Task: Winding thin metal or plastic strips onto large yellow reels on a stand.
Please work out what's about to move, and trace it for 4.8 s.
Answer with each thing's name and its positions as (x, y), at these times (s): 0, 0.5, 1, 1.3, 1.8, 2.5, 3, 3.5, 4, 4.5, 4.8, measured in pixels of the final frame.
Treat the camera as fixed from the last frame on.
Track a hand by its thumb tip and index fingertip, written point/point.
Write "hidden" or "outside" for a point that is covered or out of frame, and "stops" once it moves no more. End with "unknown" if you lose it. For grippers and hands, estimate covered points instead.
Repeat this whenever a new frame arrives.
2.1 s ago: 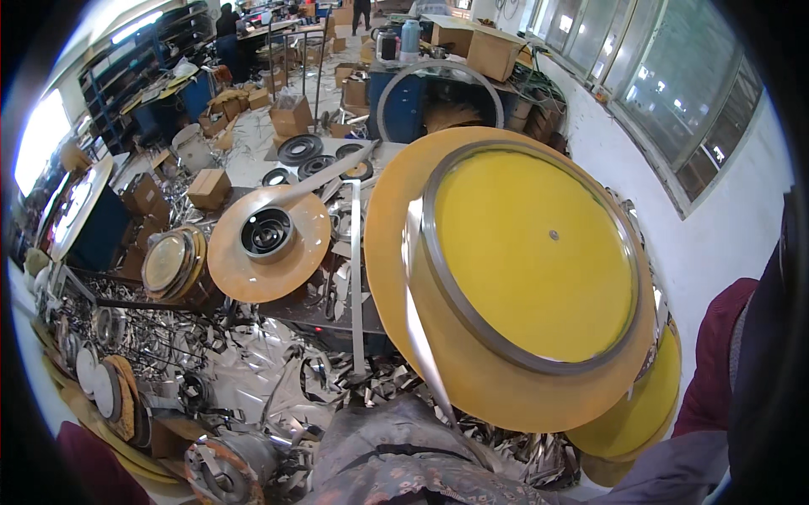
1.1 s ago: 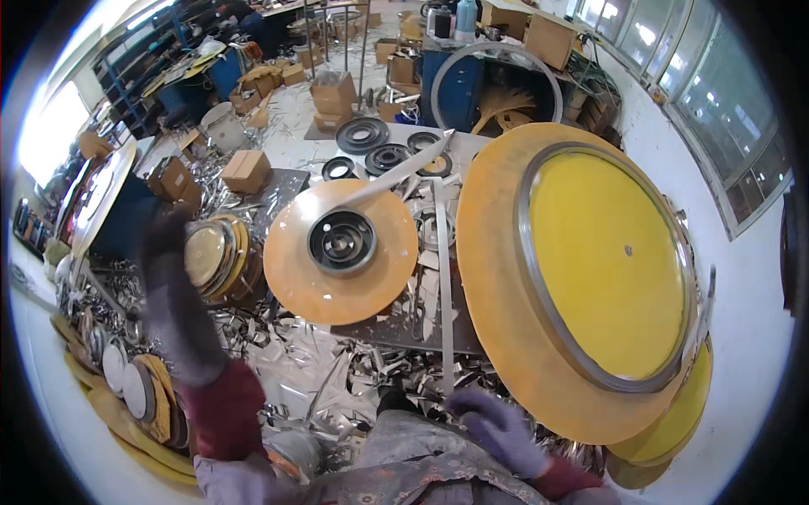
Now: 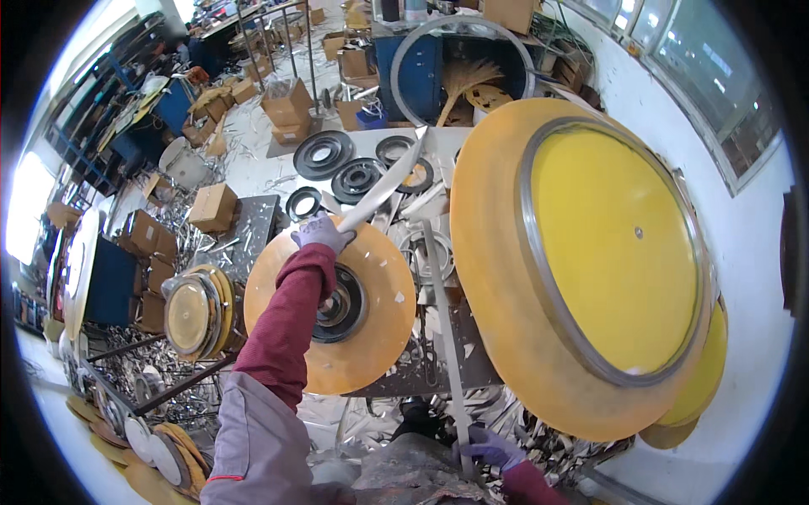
long flat metal hook tool: (447, 335) (502, 305) (581, 212) (609, 153) (673, 223) (650, 443) (574, 271) (636, 282) (635, 300) (615, 311) (625, 308)
long coiled metal strip: (383, 187) (388, 208) (388, 240) (428, 154) (428, 168) (431, 186) (446, 191) (446, 184) stops
left hand: (353, 233)/(323, 216) (385, 242)/(388, 226) (509, 250)/(511, 224) (494, 261)/(473, 215) (519, 366)/(509, 340) (536, 351)/(523, 341) (518, 317)/(503, 307) (520, 261)/(513, 251) (513, 216)/(507, 220) (496, 189)/(496, 192) (514, 225)/(511, 226)
right hand: (460, 446)/(453, 435) (559, 459)/(556, 451) (655, 280)/(652, 274) (646, 198)/(646, 200) (675, 257)/(673, 262) outside (608, 344)/(611, 342) (632, 384)/(630, 376) (621, 400)/(618, 397) (606, 413)/(602, 413) (609, 416)/(605, 420)

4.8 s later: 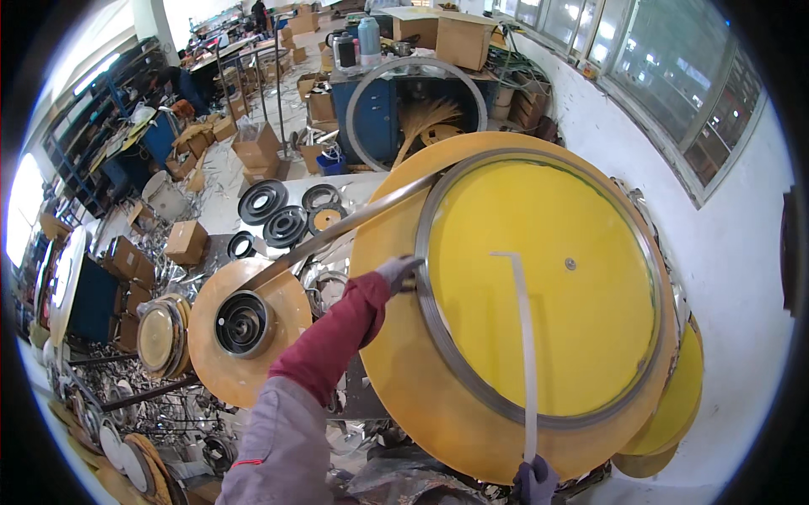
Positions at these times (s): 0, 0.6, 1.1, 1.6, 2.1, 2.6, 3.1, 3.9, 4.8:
long flat metal hook tool: (528, 351) (640, 379) (630, 410) (523, 276) (517, 200) (577, 207) (661, 397) (469, 296) (644, 409)
long coiled metal strip: (344, 227) (344, 227) (342, 231) (292, 299) (371, 224) (334, 231) (337, 232) (340, 228) (344, 226)
left hand: (422, 266)/(423, 266) (445, 386)/(445, 376) (268, 287)/(247, 262) (387, 294)/(390, 277) (399, 308)/(382, 264) (397, 364)/(386, 334) (416, 371)/(408, 358) (415, 365)/(403, 351) (433, 356)/(428, 341)
right hand: (528, 466)/(525, 470) (597, 452)/(612, 444) (615, 470)/(605, 474) (597, 378)/(599, 346) (563, 251)/(562, 232) (593, 252)/(595, 244) (645, 463)/(652, 453) (534, 376)/(537, 355) (603, 463)/(610, 455)

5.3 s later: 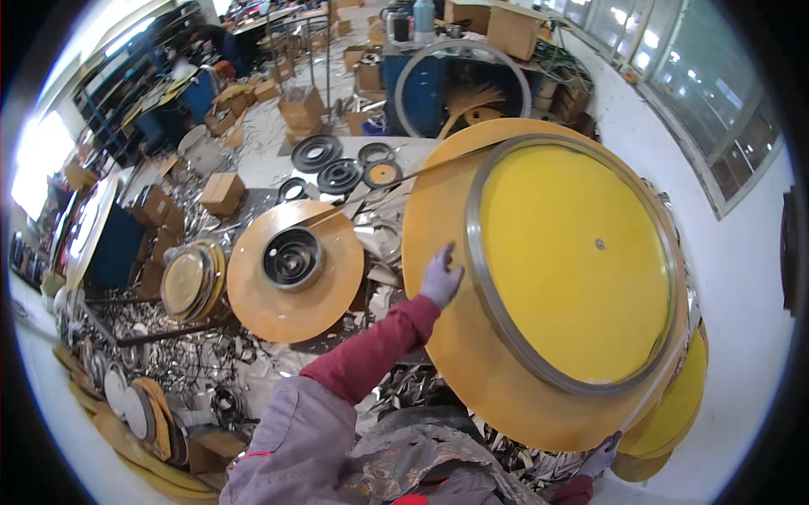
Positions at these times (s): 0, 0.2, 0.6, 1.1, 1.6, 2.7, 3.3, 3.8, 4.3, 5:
long flat metal hook tool: (655, 389) (655, 398) (644, 340) (603, 294) (579, 301) (611, 410) (627, 405) (627, 403) (617, 464) (620, 325)
short scrap metal strip: hidden (390, 239) (373, 244) (269, 338) (309, 278) hidden hidden hidden hidden hidden
left hand: (457, 266)/(444, 242) (399, 279)/(405, 262) (377, 267)/(364, 271) (270, 395)/(268, 389) (388, 308)/(400, 280) (462, 255)/(460, 251) (466, 308)/(470, 301) (463, 295)/(460, 288) (474, 323)/(464, 314) (470, 342)/(453, 334)
right hand: (611, 438)/(619, 432) (617, 440)/(623, 433) (608, 423)/(617, 413) (590, 396)/(594, 385) (573, 404)/(578, 390) (576, 414)/(590, 402) (591, 472)/(598, 465) (592, 477)/(603, 466) outside (613, 444)/(622, 433)

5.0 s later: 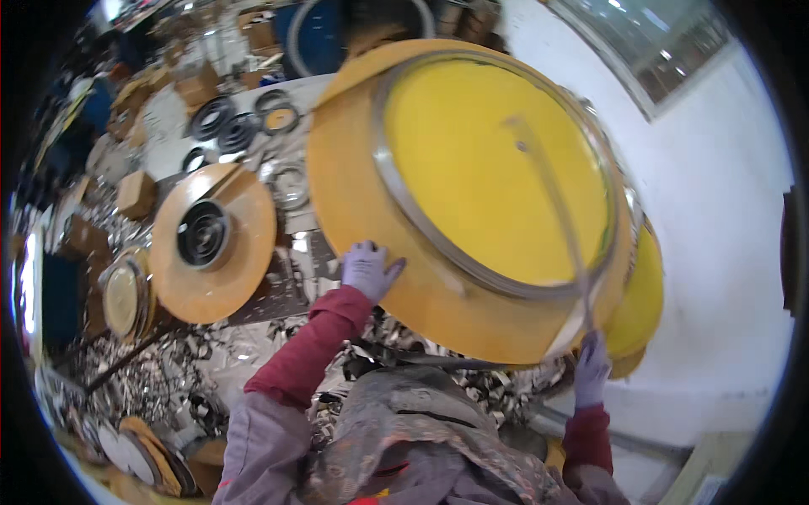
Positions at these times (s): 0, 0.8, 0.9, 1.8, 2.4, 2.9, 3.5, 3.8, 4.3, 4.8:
long flat metal hook tool: (562, 221) (509, 346) (511, 338) (518, 72) (610, 171) (665, 273) (457, 154) (472, 80) (550, 111) (637, 251)
long coiled metal strip: (288, 131) (288, 131) (288, 131) (288, 107) (286, 104) (267, 138) (244, 173) (342, 123) (304, 123) (309, 120)
long shiny scrap metal strip: (474, 364) (469, 187) (468, 175) (477, 145) (305, 186) (305, 225) hidden hidden hidden hidden
left hand: (402, 264)/(383, 260) (418, 272)/(399, 258) (415, 270)/(395, 256) (473, 291)/(469, 251) (309, 246)/(289, 222) (225, 206)/(198, 182) (371, 191)/(367, 156) (367, 209)/(357, 169) (373, 245)/(370, 216) (380, 243)/(376, 227)
right hand: (586, 346)/(594, 334) (553, 454)/(559, 443) (561, 445)/(566, 433) (543, 104)/(539, 94) (679, 313)/(680, 315) (659, 328)/(657, 324) (569, 193)/(562, 188) (522, 120)/(523, 115) (572, 148)/(573, 146) (644, 304)/(642, 311)

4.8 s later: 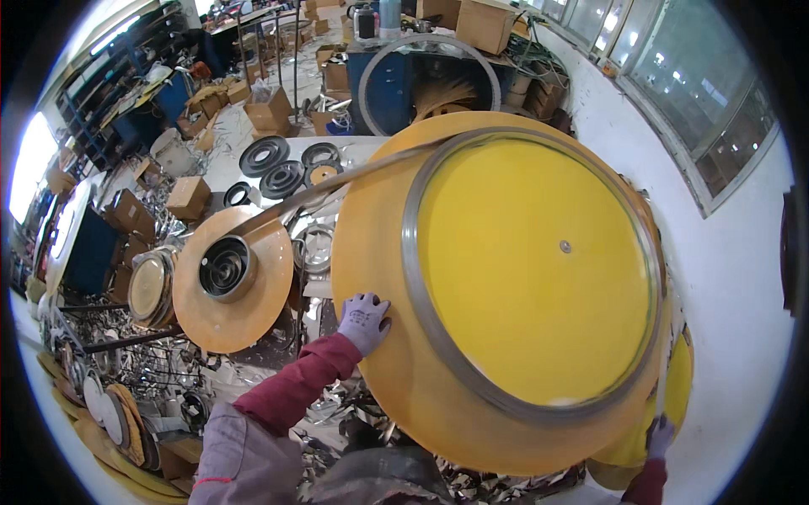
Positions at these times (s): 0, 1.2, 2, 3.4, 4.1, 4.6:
long flat metal hook tool: (665, 360) (481, 210) (612, 401) (628, 367) (617, 320) (560, 301)
long shiny scrap metal strip: hidden hidden hidden (354, 347) (294, 395) (315, 389)
left hand: (386, 323)/(386, 306) (417, 305)/(403, 288) (387, 276)/(382, 259) (362, 369)/(353, 366) (232, 487)/(229, 477) (177, 433)/(178, 433)
right hand: (659, 418)/(656, 424) (525, 290)/(530, 279) (590, 448)/(579, 450) (596, 414)/(588, 419) (597, 416)/(600, 404) (530, 436)/(539, 418)

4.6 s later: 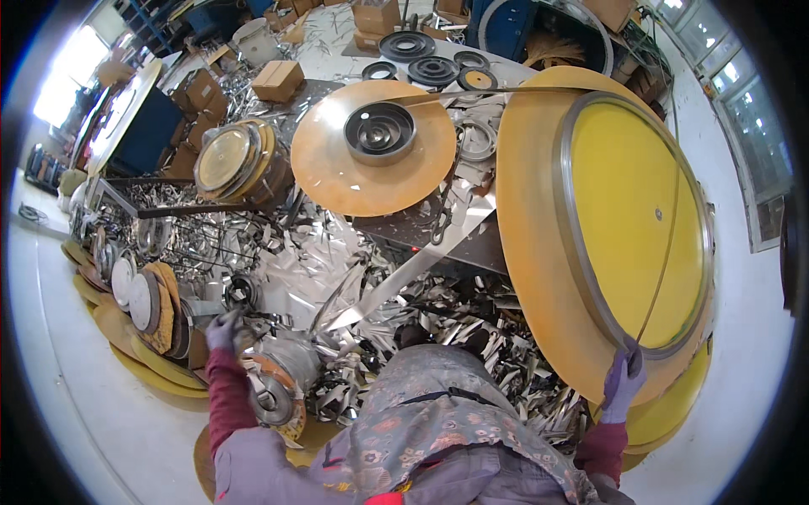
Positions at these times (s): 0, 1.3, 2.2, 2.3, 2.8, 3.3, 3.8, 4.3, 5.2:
long flat metal hook tool: (667, 246) (634, 271) (521, 205) (514, 151) (285, 41) outside (679, 44) (705, 65) (628, 197)
long shiny scrap metal strip: (392, 284) (254, 385) (363, 335) (395, 324) (415, 316) (535, 173) (594, 191) (588, 199) (538, 167)
left hand: (232, 312)/(231, 313) (284, 418)/(276, 413) (327, 319)/(328, 288) (382, 323)/(378, 298) (327, 245)/(353, 224) (442, 299)/(465, 272) (487, 200)/(496, 177) (453, 325)/(482, 292) (525, 237)/(532, 226)
right hand: (621, 354)/(628, 340) (597, 393)/(598, 387) (548, 362)/(555, 326) (512, 366)/(526, 290) (452, 276)/(460, 238) (622, 73)/(617, 85) (696, 127)/(665, 113) (689, 126)/(683, 128) (671, 297)/(672, 284)

